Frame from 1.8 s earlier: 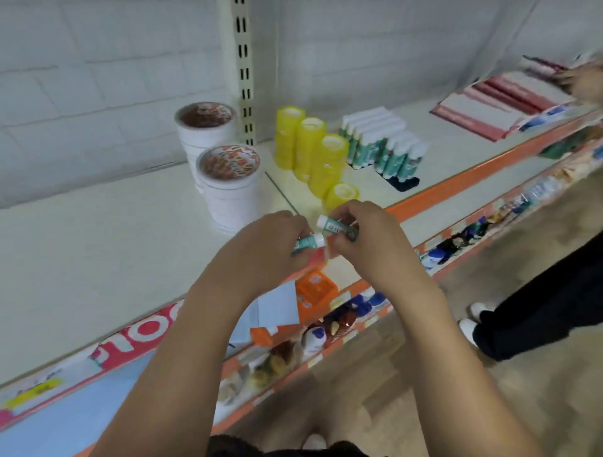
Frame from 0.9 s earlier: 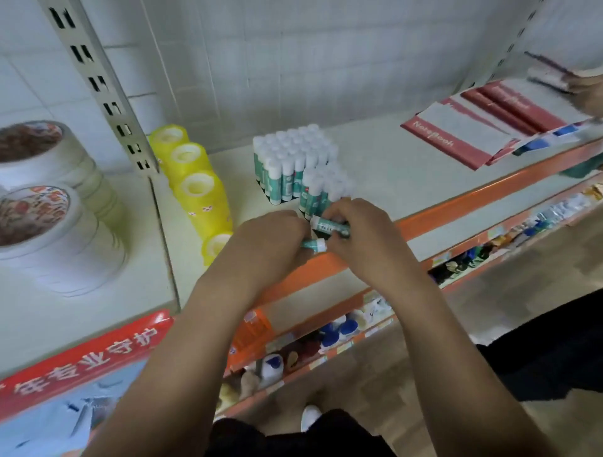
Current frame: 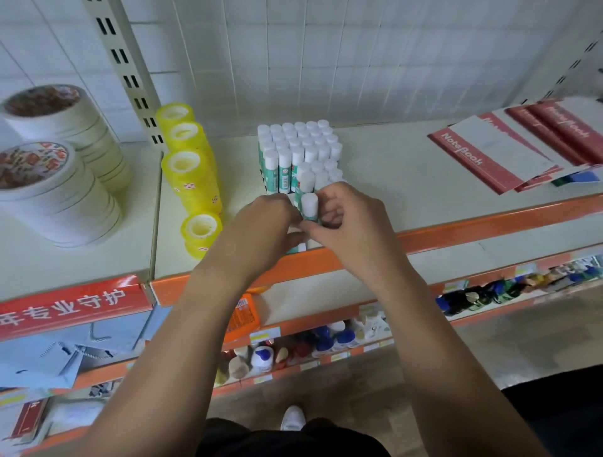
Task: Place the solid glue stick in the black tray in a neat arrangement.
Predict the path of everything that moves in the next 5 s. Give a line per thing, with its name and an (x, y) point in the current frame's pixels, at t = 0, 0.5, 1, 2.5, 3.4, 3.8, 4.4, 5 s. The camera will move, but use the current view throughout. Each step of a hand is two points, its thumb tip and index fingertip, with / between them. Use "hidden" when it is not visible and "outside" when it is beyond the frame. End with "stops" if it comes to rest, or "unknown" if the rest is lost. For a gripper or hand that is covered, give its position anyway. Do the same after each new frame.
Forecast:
green glue stick with white cap: (296, 249) (296, 249) (296, 249) (325, 230) (353, 210) (349, 210) hidden hidden
green glue stick with white cap: (309, 208) (309, 208) (317, 203) (332, 207) (332, 207) (332, 207) hidden hidden
left hand: (307, 231)/(303, 223) (309, 204)/(310, 189) (314, 195)/(309, 186) (309, 239)/(309, 224) (321, 197)/(335, 183) (319, 190)/(334, 185) (282, 191)/(279, 189) outside
right hand: (300, 224)/(313, 206) (308, 225)/(314, 208) (328, 228)/(328, 236) (344, 214)/(348, 220) (340, 213)/(349, 191) (339, 215)/(346, 196) (302, 204)/(309, 182) outside

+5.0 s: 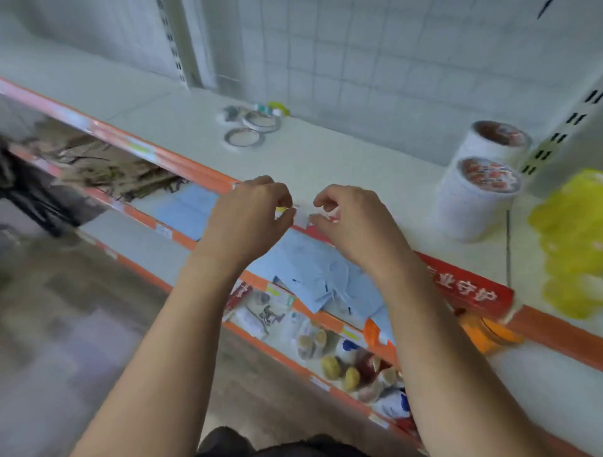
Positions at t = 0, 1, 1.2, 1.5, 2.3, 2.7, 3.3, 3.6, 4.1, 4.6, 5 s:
green glue stick with white cap: (229, 115) (230, 103) (230, 102) (230, 100) (226, 101) (259, 128) (425, 227) (523, 270) outside outside outside
green glue stick with white cap: (267, 110) (267, 110) (267, 110) (264, 110) (259, 103) (296, 149) (469, 268) (565, 313) outside outside outside
left hand: (290, 206)/(288, 205) (218, 105)/(218, 105) (236, 104)/(227, 104) (230, 104)/(230, 105) (230, 105)/(237, 104) (266, 137)/(276, 134) (428, 235)/(437, 231) (518, 278)/(527, 275) outside outside outside
right hand: (313, 215)/(315, 204) (243, 115)/(242, 116) (252, 103)/(251, 102) (266, 101)/(264, 98) (248, 95)/(255, 98) (282, 138)/(291, 138) (461, 255)/(468, 254) (567, 306)/(569, 299) outside outside outside

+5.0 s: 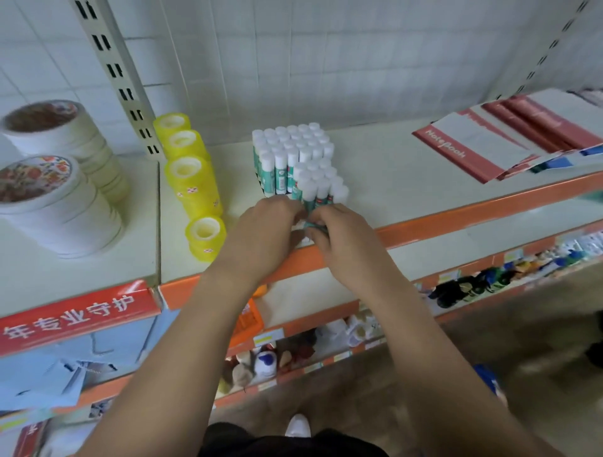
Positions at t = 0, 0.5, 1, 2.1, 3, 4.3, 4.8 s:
green glue stick with white cap: (299, 239) (307, 241) (299, 235) hidden (300, 226) (300, 194) (313, 209)
green glue stick with white cap: (316, 226) (308, 206) (315, 206) (337, 207) hidden hidden hidden
left hand: (301, 232)/(305, 219) (310, 228)/(300, 225) (312, 210)/(318, 188) (326, 203)/(325, 191) (299, 230)/(301, 216) (305, 202)/(302, 167) (305, 209)/(308, 199)
right hand: (309, 227)/(310, 221) (314, 224)/(321, 213) (321, 222)/(325, 209) (344, 203)/(349, 185) (316, 228)/(314, 223) (327, 221)/(331, 221) (335, 199)/(333, 186)

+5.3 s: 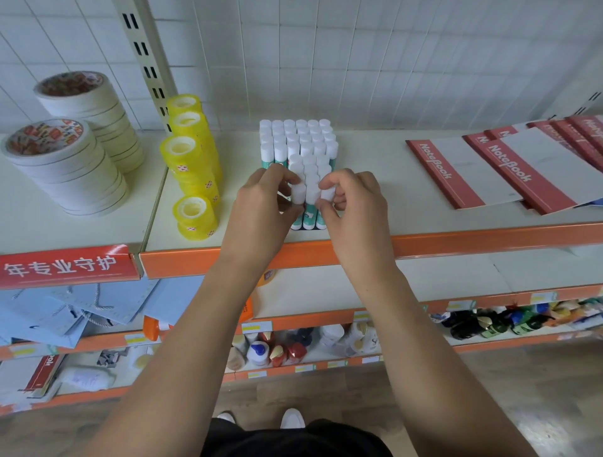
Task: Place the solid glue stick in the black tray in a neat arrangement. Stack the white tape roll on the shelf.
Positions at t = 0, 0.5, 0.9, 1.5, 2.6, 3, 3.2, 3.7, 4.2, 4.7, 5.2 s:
thin white tape roll: hidden hidden outside outside outside outside outside outside outside (31, 126) (26, 126)
thin white tape roll: hidden hidden outside outside outside outside outside (15, 133) (37, 126) (45, 137) (45, 137)
left hand: (297, 208)/(295, 186) (291, 207)/(291, 173) (52, 197)/(58, 184) outside outside outside outside outside outside outside/(38, 91) outside/(30, 127)
right hand: (324, 198)/(323, 184) (324, 200)/(316, 179) (111, 200)/(93, 191) outside outside outside outside outside/(10, 107) outside/(24, 98) (16, 165)/(57, 136) (13, 168)/(69, 149)

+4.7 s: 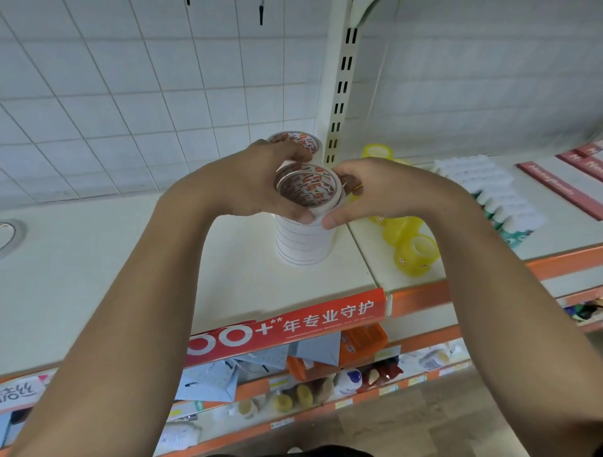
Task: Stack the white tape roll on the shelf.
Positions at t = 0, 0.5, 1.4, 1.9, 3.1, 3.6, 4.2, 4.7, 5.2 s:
thin white tape roll: (5, 236) (5, 236) (5, 236) (5, 236) (166, 209) (302, 176) (306, 182) stops
left hand: (313, 218)/(313, 157) (312, 219)/(302, 189) (244, 224)/(235, 206) outside (99, 231)/(98, 230) (248, 189)/(247, 186) (299, 215)/(275, 183) (310, 210)/(281, 191) (302, 242)/(275, 227)
right hand: (321, 226)/(320, 195) (317, 229)/(329, 205) (278, 202)/(292, 178) outside (116, 239)/(138, 194) (283, 201)/(290, 154) (308, 220)/(314, 191) (310, 222)/(318, 186) (307, 253)/(320, 219)

